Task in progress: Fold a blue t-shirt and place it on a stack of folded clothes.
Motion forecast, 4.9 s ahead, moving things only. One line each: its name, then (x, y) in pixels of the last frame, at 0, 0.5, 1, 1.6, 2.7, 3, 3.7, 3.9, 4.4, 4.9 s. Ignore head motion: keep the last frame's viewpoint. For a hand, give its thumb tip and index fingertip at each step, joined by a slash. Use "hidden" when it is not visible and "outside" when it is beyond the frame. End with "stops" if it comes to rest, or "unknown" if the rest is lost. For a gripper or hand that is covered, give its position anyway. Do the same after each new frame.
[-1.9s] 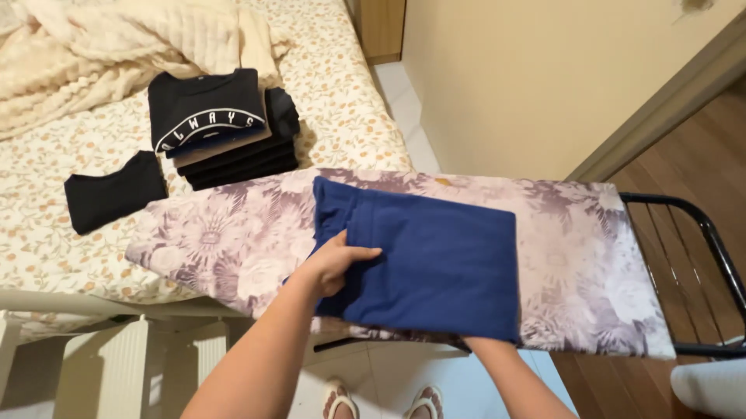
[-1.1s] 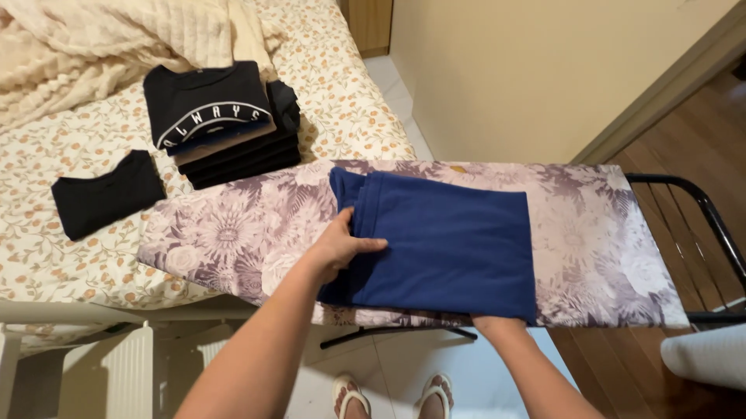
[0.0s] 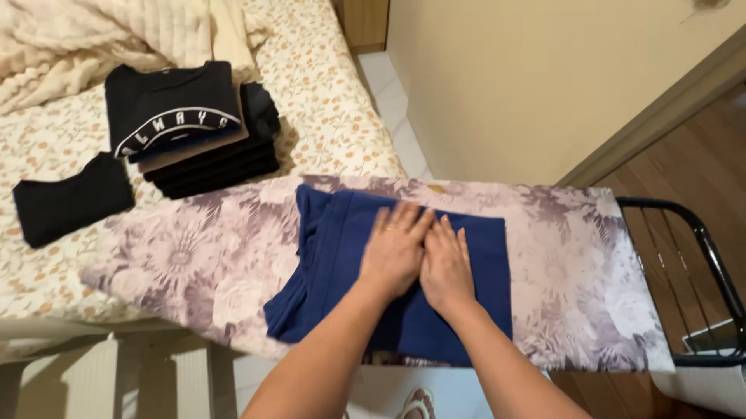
blue t-shirt with white and yellow lettering: (396, 277) (396, 277) (400, 274) (430, 291) (388, 268) (387, 260) (382, 262) (382, 262) (396, 236) (339, 262)
left hand: (418, 240)/(415, 208) (421, 269)/(414, 234) (467, 372)/(471, 304) (364, 206)/(377, 210) (329, 263)/(317, 278) (323, 252)/(313, 265) (393, 267)/(391, 230) (398, 269)/(358, 218) (396, 232)/(380, 208) (301, 247)/(322, 212)
right hand: (425, 252)/(432, 223) (441, 278)/(462, 245) (487, 290)/(481, 292) (495, 222)/(480, 199) (452, 270)/(456, 280) (454, 262)/(463, 272) (399, 269)/(411, 232) (420, 268)/(451, 234) (415, 241)/(419, 206) (305, 281)/(299, 218)

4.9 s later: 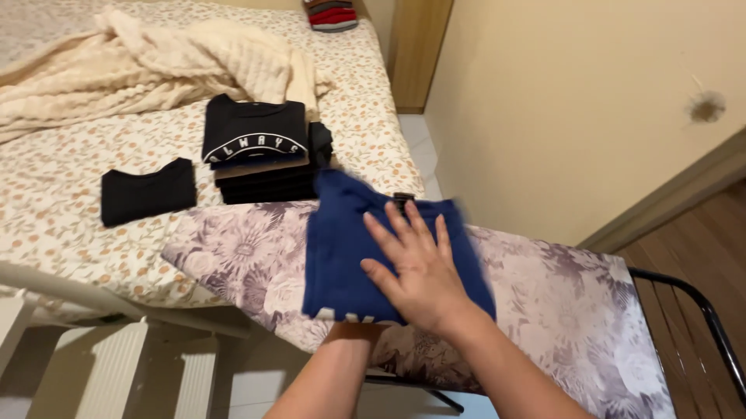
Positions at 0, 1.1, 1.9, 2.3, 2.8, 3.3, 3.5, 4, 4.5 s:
blue t-shirt with white and yellow lettering: (390, 256) outside outside outside outside outside outside stops
left hand: (356, 243)/(375, 219) outside outside outside outside outside outside outside outside
right hand: (373, 256)/(376, 208) (12, 227)/(18, 191) outside outside outside outside outside outside outside

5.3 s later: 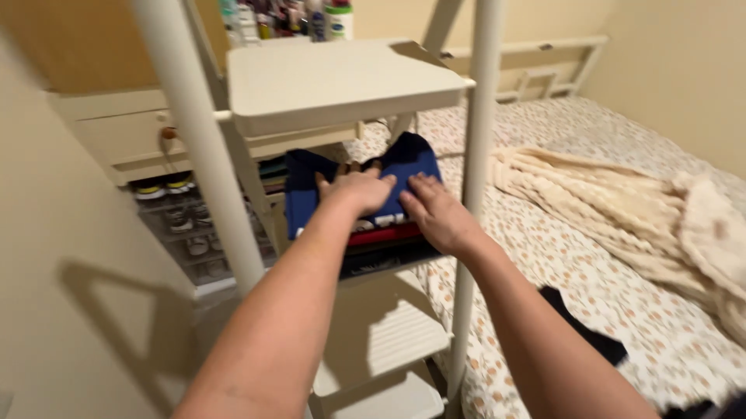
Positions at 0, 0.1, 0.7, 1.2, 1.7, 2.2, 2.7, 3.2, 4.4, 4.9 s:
blue t-shirt with white and yellow lettering: (364, 190) (364, 190) (364, 190) (364, 190) (364, 190) (364, 190) (364, 190) (364, 190) (375, 199) (407, 217)
stack of folded red and dark shirts: (382, 248) (382, 248) (382, 248) (382, 248) (382, 248) (382, 248) (382, 248) (382, 248) (388, 260) (410, 282)
left hand: (393, 177)/(378, 165) (391, 180)/(376, 167) (466, 215)/(456, 179) (554, 413)/(547, 355) outside outside outside outside (308, 191)/(329, 207) (339, 203)/(354, 219)
right hand: (410, 196)/(420, 175) (422, 200)/(436, 184) (533, 310)/(546, 289) outside outside outside outside outside (448, 189)/(441, 221) (495, 220)/(466, 252)

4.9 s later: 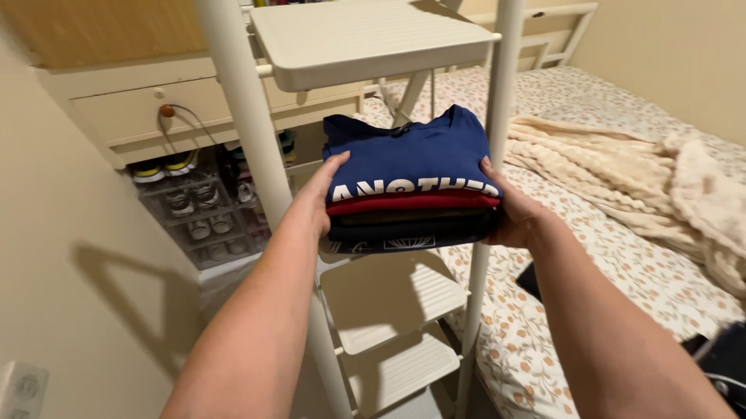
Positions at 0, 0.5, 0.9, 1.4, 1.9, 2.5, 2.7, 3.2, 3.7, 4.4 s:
blue t-shirt with white and yellow lettering: (410, 157) (565, 244) outside hidden hidden hidden hidden hidden hidden hidden
stack of folded red and dark shirts: (413, 221) (538, 326) outside hidden hidden hidden hidden hidden hidden hidden
left hand: (347, 150)/(360, 169) (489, 216)/(496, 229) outside unknown
right hand: (488, 159)/(462, 195) (705, 301)/(620, 286) outside unknown

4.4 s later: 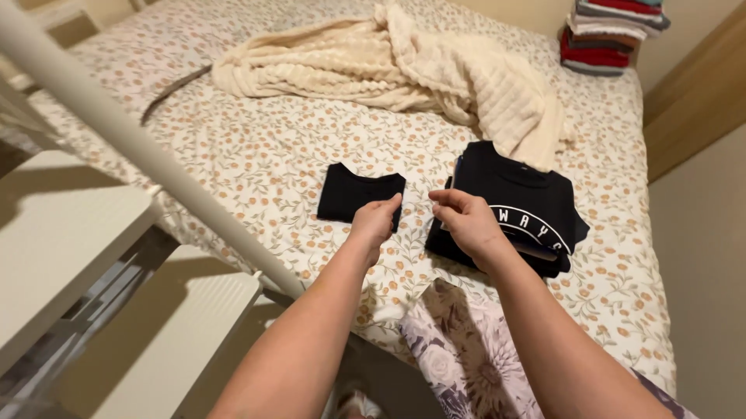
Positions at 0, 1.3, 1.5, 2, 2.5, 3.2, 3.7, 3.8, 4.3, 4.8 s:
stack of dark clothes topped by black ALWAYS shirt: (513, 212) (513, 212) (513, 212) (513, 212) (520, 207) (533, 206) (497, 143) (480, 125) (234, 39) outside
left hand: (399, 196)/(400, 209) (484, 216)/(483, 190) (490, 209)/(483, 190) (499, 186)/(480, 162) (452, 179)/(462, 195) (464, 179)/(481, 192) (401, 125)/(430, 141) (364, 112)/(404, 130) outside/(62, 58) unknown
right hand: (434, 209)/(428, 200) (531, 230)/(541, 217) (535, 225)/(542, 217) (560, 210)/(571, 211) (580, 249)/(563, 247) (583, 250)/(568, 254) (564, 193)/(539, 192) (548, 169)/(525, 168) outside outside

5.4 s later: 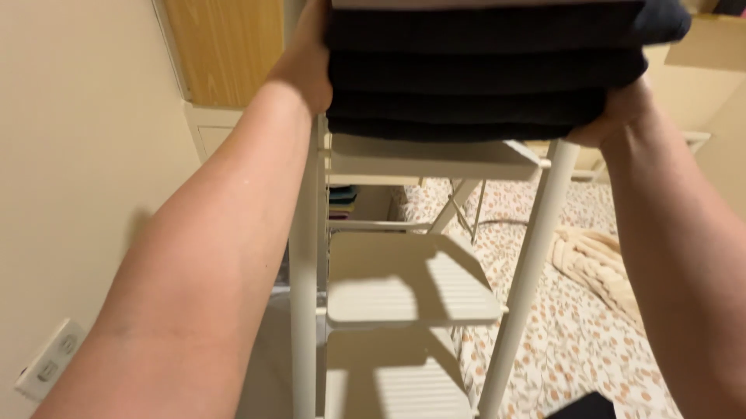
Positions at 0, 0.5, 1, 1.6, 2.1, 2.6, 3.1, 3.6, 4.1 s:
stack of dark clothes topped by black ALWAYS shirt: (484, 58) (473, 66) (471, 22) (459, 25) (450, 42) (461, 35) (464, 61) outside outside
left hand: (339, 19)/(351, 2) (342, 2)/(385, 42) (326, 9)/(366, 27) (314, 16)/(353, 42) (304, 42)/(324, 36) (312, 32)/(336, 43) (316, 74)/(339, 81) outside outside
right hand: (583, 75)/(545, 88) (582, 51)/(526, 70) (584, 59)/(530, 69) (551, 77)/(523, 84) (542, 98)/(519, 104) (558, 84)/(527, 101) (550, 106)/(529, 109) outside outside

